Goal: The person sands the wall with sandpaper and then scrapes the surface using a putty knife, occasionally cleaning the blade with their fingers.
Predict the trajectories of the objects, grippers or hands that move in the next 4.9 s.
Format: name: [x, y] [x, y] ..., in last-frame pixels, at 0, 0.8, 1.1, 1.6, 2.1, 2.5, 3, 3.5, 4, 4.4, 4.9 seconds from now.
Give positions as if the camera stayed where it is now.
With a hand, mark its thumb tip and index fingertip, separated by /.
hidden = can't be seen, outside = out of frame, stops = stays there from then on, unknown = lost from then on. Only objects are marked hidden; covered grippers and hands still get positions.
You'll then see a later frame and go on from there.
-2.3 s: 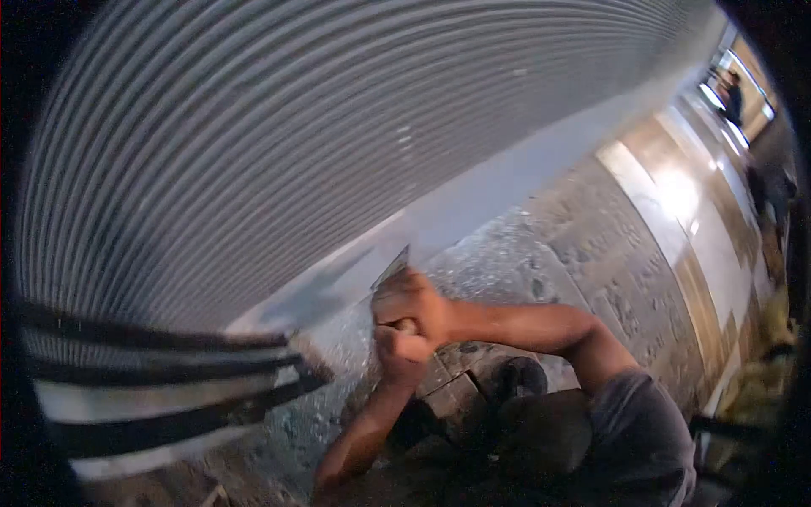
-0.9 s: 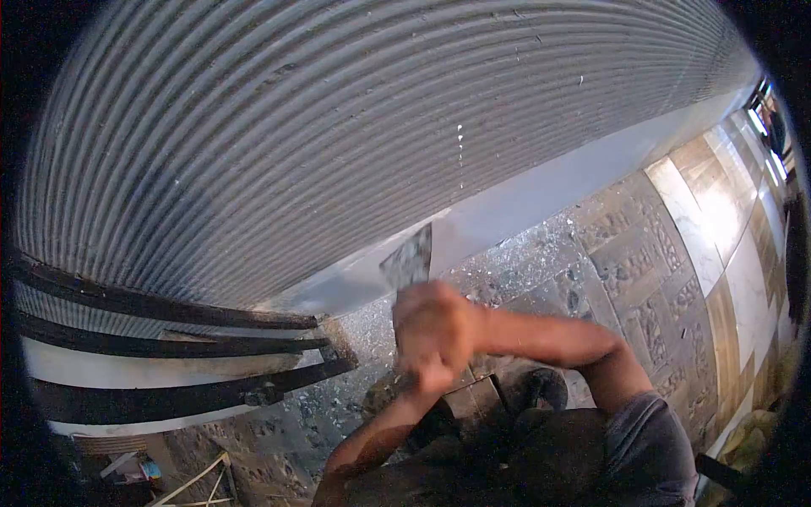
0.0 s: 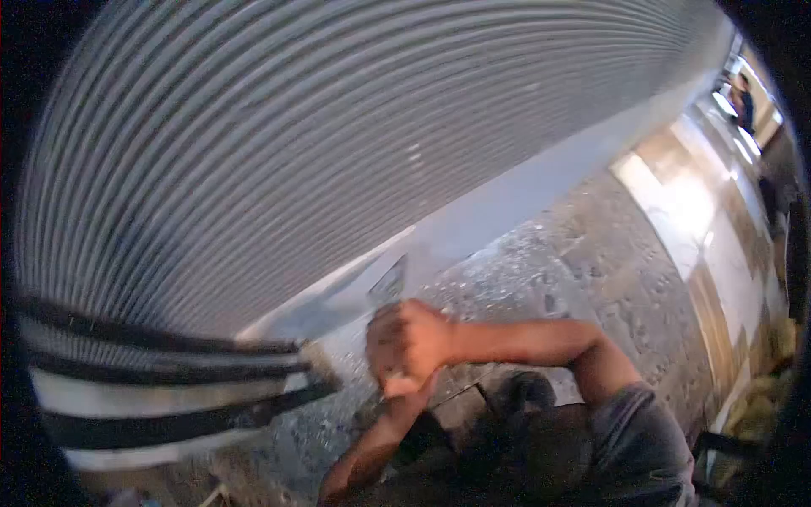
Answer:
metal putty knife with wooden handle: [390, 298] [408, 296] [406, 296] [383, 332] [380, 298] [390, 290] [387, 288] [392, 300] [384, 287] [395, 298] [393, 285]
left hand: [435, 361]/[426, 344] [385, 342]/[401, 334] [425, 346]/[428, 338] [427, 334]/[439, 336] [436, 344]/[444, 344] [429, 344]/[442, 342] [427, 346]/[438, 343] [425, 348]/[436, 341] [426, 356]/[435, 348] [426, 358]/[432, 347] [413, 346]/[426, 334]
right hand: [383, 381]/[393, 365] [392, 380]/[409, 365] [392, 359]/[401, 349] [362, 359]/[385, 357] [368, 352]/[379, 339] [382, 342]/[393, 329] [387, 370]/[397, 354] [391, 366]/[404, 352] [389, 367]/[396, 349] [399, 367]/[406, 350] [385, 348]/[393, 333]

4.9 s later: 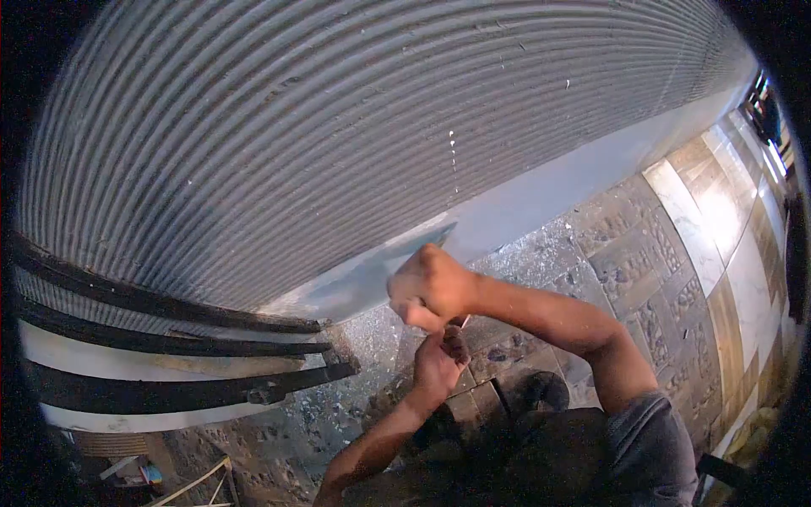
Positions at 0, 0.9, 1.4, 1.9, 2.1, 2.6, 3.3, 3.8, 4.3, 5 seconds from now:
metal putty knife with wooden handle: [421, 269] [428, 286] [429, 288] [424, 321] [429, 321] [433, 328] [431, 328] [436, 330] [419, 272] [414, 270]
left hand: [434, 335]/[448, 324] [431, 334]/[447, 326] [468, 355]/[455, 328] [414, 314]/[439, 314] [411, 311]/[436, 306] [418, 318]/[438, 303] [429, 324]/[448, 314] [429, 322]/[444, 313] [434, 327]/[447, 326] [460, 339]/[455, 327]
right hand: [407, 331]/[417, 317] [414, 344]/[418, 334] [412, 352]/[418, 341] [413, 386]/[416, 375] [414, 391]/[414, 379] [410, 390]/[409, 379] [408, 381]/[410, 368] [424, 369]/[421, 357] [414, 334]/[421, 316] [407, 350]/[419, 330]

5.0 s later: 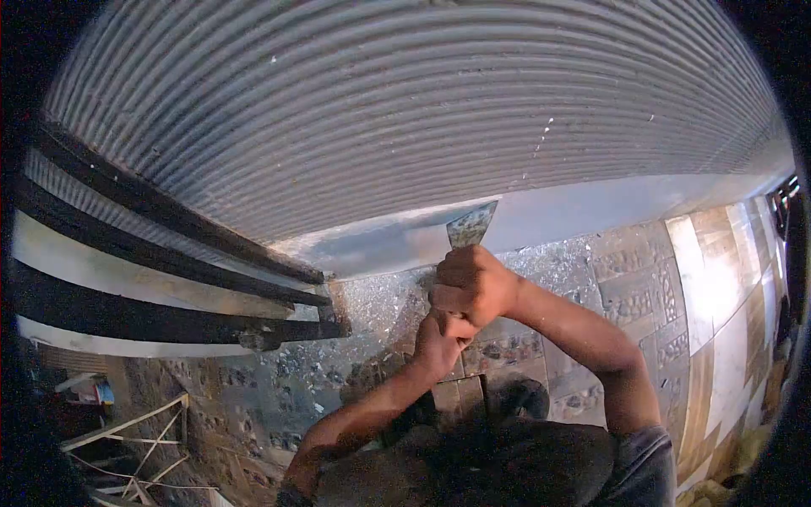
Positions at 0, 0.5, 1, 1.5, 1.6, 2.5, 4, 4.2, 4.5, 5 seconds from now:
metal putty knife with wooden handle: [466, 245] [454, 276] [482, 246] [454, 272] [472, 247] [460, 265] [439, 293] [496, 230] [497, 233] [453, 260]
left hand: [470, 327]/[467, 314] [468, 325]/[465, 311] [446, 306]/[458, 310] [433, 302]/[452, 308] [431, 299]/[449, 308] [457, 313]/[456, 308] [416, 305]/[434, 305] [414, 308]/[427, 305] [422, 307]/[437, 305] [418, 309]/[429, 300]
right hand: [439, 325]/[453, 308] [432, 353]/[442, 328] [451, 293]/[465, 281] [429, 346]/[435, 324] [433, 327]/[442, 308] [444, 327]/[442, 305] [419, 348]/[425, 337] [430, 315]/[439, 304] [439, 299]/[446, 287] [420, 315]/[430, 296]

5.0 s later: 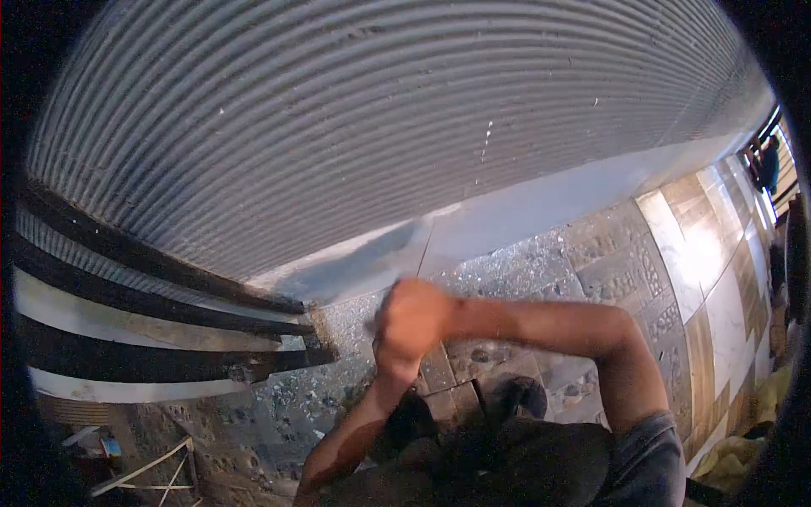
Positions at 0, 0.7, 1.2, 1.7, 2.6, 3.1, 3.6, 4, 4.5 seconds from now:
metal putty knife with wooden handle: [419, 273] [427, 277] [449, 242] [430, 262] [447, 295] [414, 303] [435, 257] [425, 261] [434, 247]
left hand: [397, 325]/[406, 314] [393, 326]/[409, 314] [391, 322]/[407, 320] [396, 320]/[411, 318] [463, 302]/[466, 295] [424, 321]/[431, 310] [426, 291]/[416, 273] [417, 287]/[407, 280] [428, 274]/[419, 272]
right hand: [395, 330]/[402, 311] [404, 350]/[407, 334] [411, 327]/[417, 313] [409, 337]/[413, 322] [470, 397]/[452, 378] [414, 294]/[413, 303] [446, 247]/[434, 244] [434, 241]/[423, 242] [448, 233]/[431, 243]

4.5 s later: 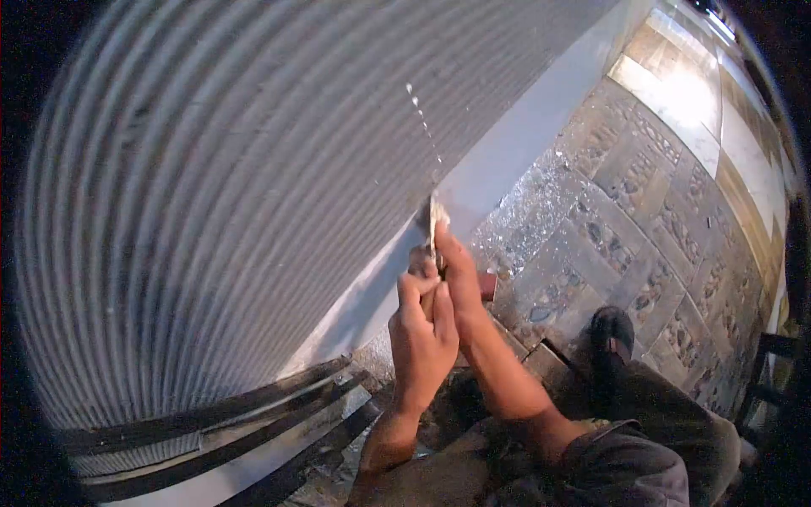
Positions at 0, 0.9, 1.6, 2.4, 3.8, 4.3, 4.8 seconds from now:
metal putty knife with wooden handle: [435, 251] [442, 247] [440, 246] [456, 228] [468, 218] [486, 191] [462, 221]
left hand: [443, 288]/[433, 290] [451, 285]/[438, 285] [447, 274]/[435, 272] [462, 262]/[453, 264] [473, 243]/[463, 242] [492, 230]/[482, 228] [469, 261]/[457, 264]
right hand: [441, 226]/[429, 245] [449, 226]/[431, 247] [450, 217]/[432, 243] [464, 203]/[442, 223] [477, 184]/[448, 206] [493, 171]/[466, 196] [471, 194]/[449, 217]

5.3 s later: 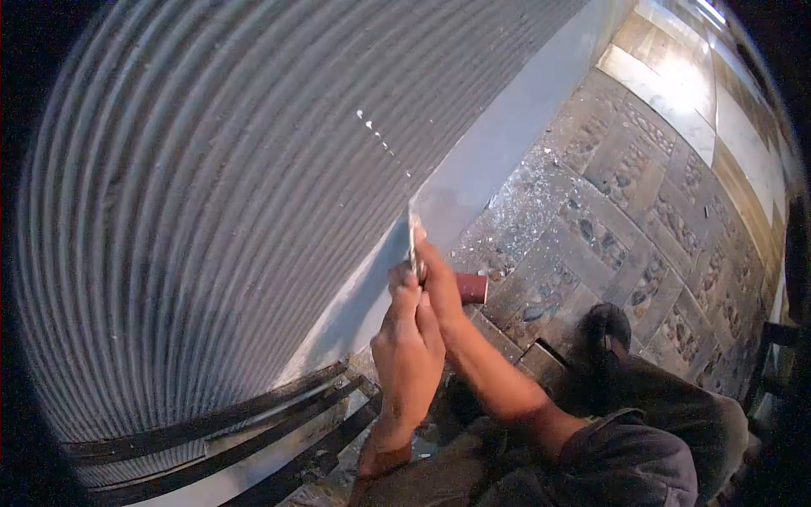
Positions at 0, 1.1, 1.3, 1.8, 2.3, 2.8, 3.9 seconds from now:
metal putty knife with wooden handle: [416, 257] [410, 259] [420, 240] [440, 220] [418, 240] [426, 229] [453, 219]
left hand: [425, 299]/[416, 293] [418, 304]/[407, 287] [440, 284]/[432, 266] [441, 259]/[435, 249] [431, 276]/[425, 262] [435, 280]/[429, 273] [456, 253]/[433, 231]
right hand: [420, 235]/[400, 261] [419, 231]/[405, 260] [433, 215]/[417, 250] [441, 195]/[419, 218] [427, 205]/[417, 247] [437, 216]/[406, 229] [466, 197]/[437, 219]

